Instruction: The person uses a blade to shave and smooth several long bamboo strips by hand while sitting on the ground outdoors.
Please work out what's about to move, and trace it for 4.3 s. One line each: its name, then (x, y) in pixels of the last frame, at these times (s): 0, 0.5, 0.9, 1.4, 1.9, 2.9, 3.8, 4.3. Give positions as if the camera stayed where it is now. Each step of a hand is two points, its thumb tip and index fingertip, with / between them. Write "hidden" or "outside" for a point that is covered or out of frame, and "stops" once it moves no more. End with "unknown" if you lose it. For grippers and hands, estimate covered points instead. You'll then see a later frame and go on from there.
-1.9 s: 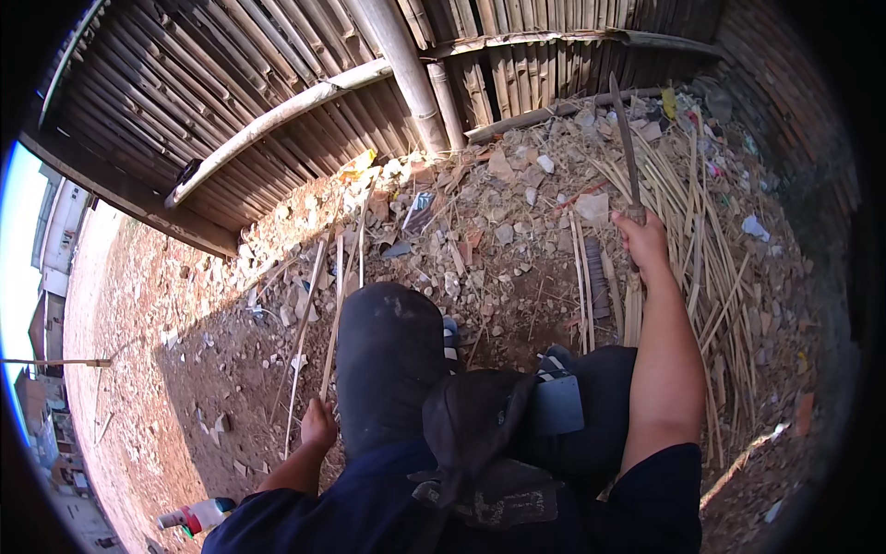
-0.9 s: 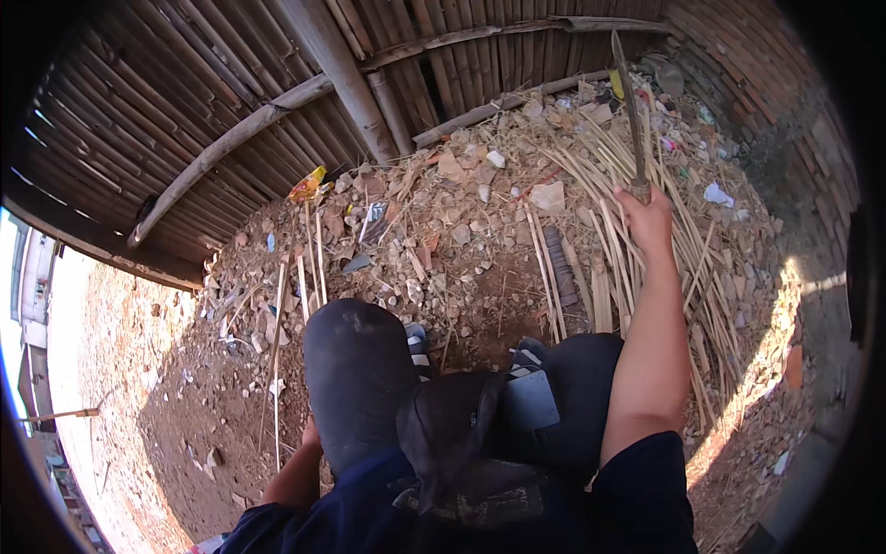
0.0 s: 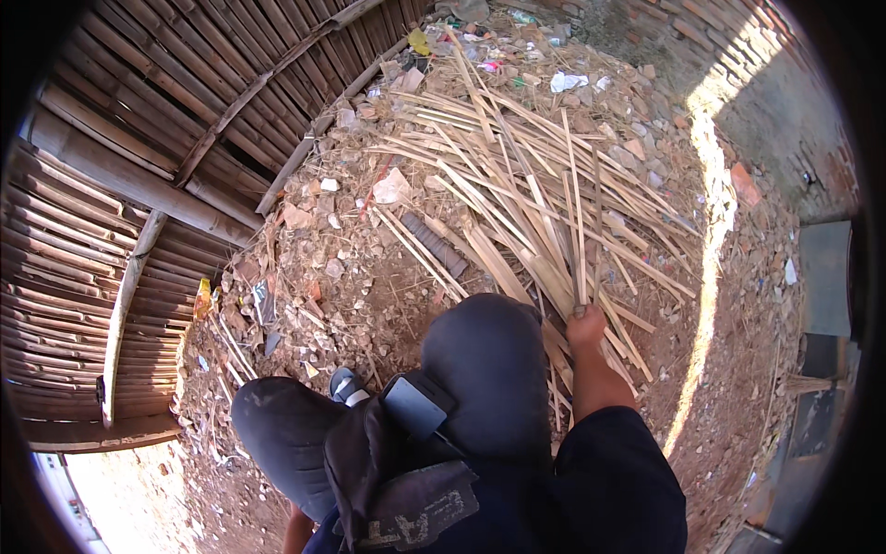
machete with wooden handle: (576, 270) (546, 286) (522, 254) (514, 243) (518, 242) (331, 166) (412, 24) (226, 211)
long bamboo strip: (550, 235) (550, 235) (551, 232) (542, 218) (543, 209) (237, 184) (232, 245) (194, 228)
left hand: (316, 493)/(313, 490) (322, 486)/(319, 483) (320, 490)/(318, 487) (316, 500)/(314, 498) (304, 484)/(303, 482) (113, 231)/(82, 168) (64, 339)/(49, 350) (248, 421)/(254, 438)
right hand: (573, 318)/(582, 309) (569, 333)/(575, 322) (554, 298)/(559, 286) (548, 281)/(549, 271) (554, 276)/(557, 268) (436, 244)/(432, 226) (442, 154)/(458, 147) (308, 252)/(322, 226)

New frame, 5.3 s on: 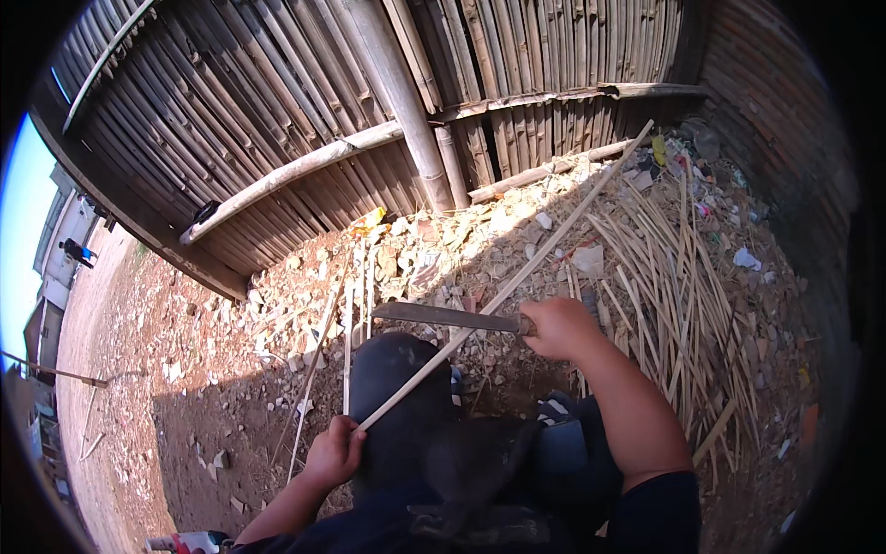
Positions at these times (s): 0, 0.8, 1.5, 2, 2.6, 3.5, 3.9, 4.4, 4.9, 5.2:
machete with wooden handle: (454, 319) (471, 289) (449, 311) (444, 322) (462, 297) (445, 326) (463, 281) (482, 263) (491, 257) (518, 236)
long bamboo strip: (509, 288) (506, 282) (516, 269) (508, 264) (518, 269) (518, 264) (519, 263) (518, 268) (524, 273) (522, 275)
right hand: (528, 334)/(533, 319) (535, 326)/(538, 315) (528, 324)/(528, 308) (533, 331)/(529, 312) (540, 323)/(537, 303) (534, 330)/(529, 315) (541, 320)/(537, 303) (546, 309)/(549, 290) (553, 308)/(555, 285) (561, 304)/(564, 283)

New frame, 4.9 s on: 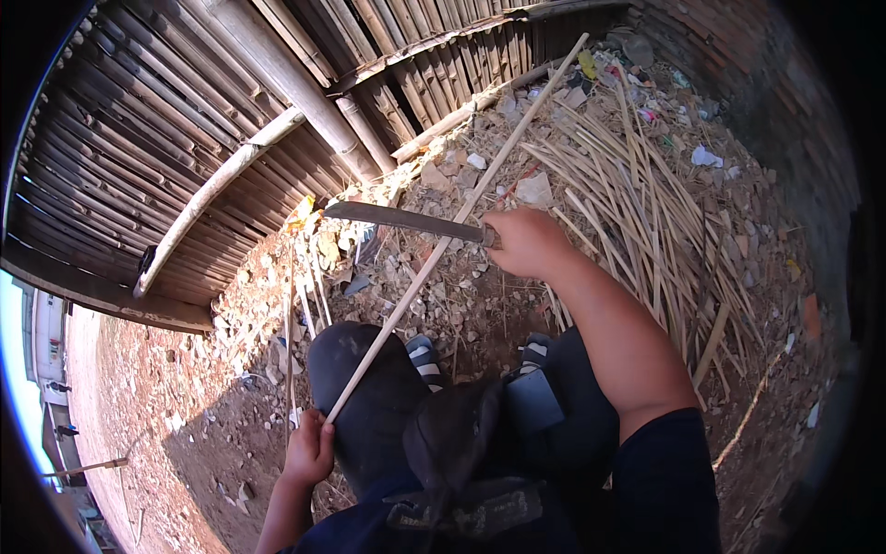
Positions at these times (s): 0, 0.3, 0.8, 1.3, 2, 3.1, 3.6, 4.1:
machete with wooden handle: (411, 220) (435, 189) (396, 254) (414, 221) (432, 202) (404, 239) (396, 223) (397, 245)
long bamboo strip: (455, 226) (454, 227) (452, 227) (457, 227) (434, 234) (441, 236) (431, 228) (438, 233)
right hand: (494, 255)/(490, 229) (502, 248)/(500, 224) (485, 270)/(480, 250) (486, 268)/(485, 246) (493, 249)/(497, 230) (476, 271)/(477, 251) (473, 262)/(472, 242) (482, 272)/(480, 258)

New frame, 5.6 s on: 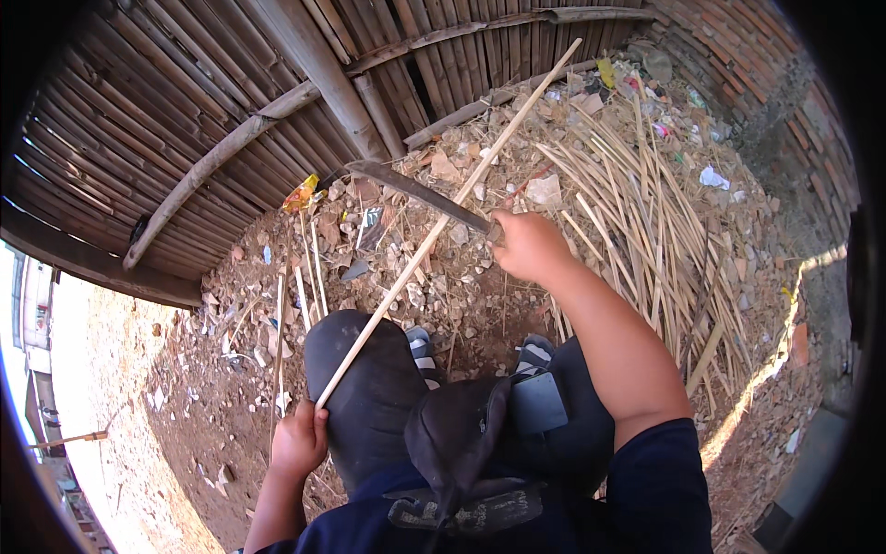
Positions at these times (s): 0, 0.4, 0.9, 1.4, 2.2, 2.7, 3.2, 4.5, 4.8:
machete with wooden handle: (428, 197) (415, 209) (421, 213) (412, 236) (466, 183) (473, 175) (501, 148) (438, 212) (428, 226)
long bamboo strip: (444, 220) (446, 230) (453, 238) (455, 237) (464, 252) (451, 239) (463, 234) (459, 246) (465, 247)
right hand: (497, 250)/(499, 229) (482, 255)/(483, 233) (491, 260)/(493, 240) (496, 266)/(493, 246) (516, 237)/(519, 219) (524, 230)/(525, 213) (529, 220)/(531, 209) (507, 256)/(501, 247) (509, 259)/(503, 243)

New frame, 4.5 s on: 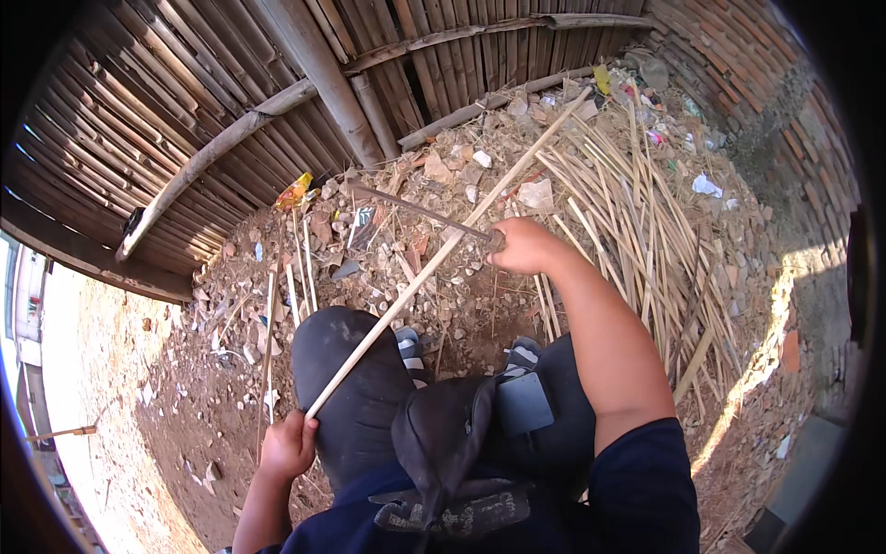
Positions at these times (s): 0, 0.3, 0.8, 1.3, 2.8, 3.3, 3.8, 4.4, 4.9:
machete with wooden handle: (426, 213) (417, 227) (413, 213) (443, 198) (428, 207) (441, 197) (457, 182) (475, 163) (443, 198)
long bamboo strip: (447, 248) (454, 248) (453, 236) (462, 240) (443, 233) (452, 242) (459, 237) (458, 225) (456, 246)
right hand: (495, 258)/(489, 249) (497, 261)/(491, 245) (489, 262)/(485, 248) (512, 258)/(510, 238) (503, 250)/(499, 235) (512, 245)/(509, 224) (515, 238)/(518, 213) (524, 225)/(532, 207) (499, 257)/(501, 237)

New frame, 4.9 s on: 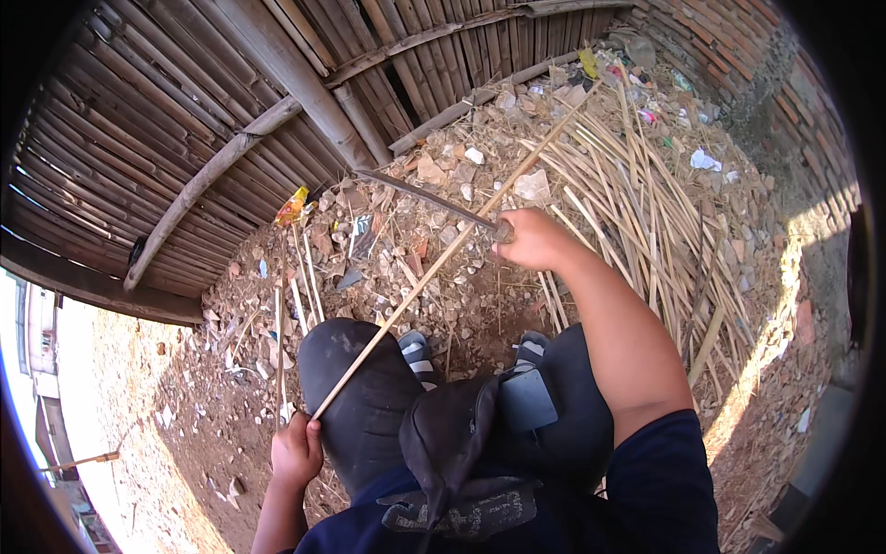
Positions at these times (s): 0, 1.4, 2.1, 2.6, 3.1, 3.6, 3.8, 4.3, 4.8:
machete with wooden handle: (435, 199) (386, 251) (452, 192) (425, 202) (412, 220) (396, 273) (459, 171) (420, 208) (413, 214)
long bamboo strip: (453, 247) (439, 246) (442, 273) (432, 237) (446, 249) (440, 270) (451, 239) (441, 238) (440, 238)
right hand: (496, 254)/(496, 233) (471, 272)/(465, 257) (509, 240)/(508, 228) (493, 247)/(493, 230) (494, 252)/(494, 237) (482, 282)/(481, 264) (513, 235)/(517, 217) (487, 259)/(490, 245) (495, 252)/(491, 236)

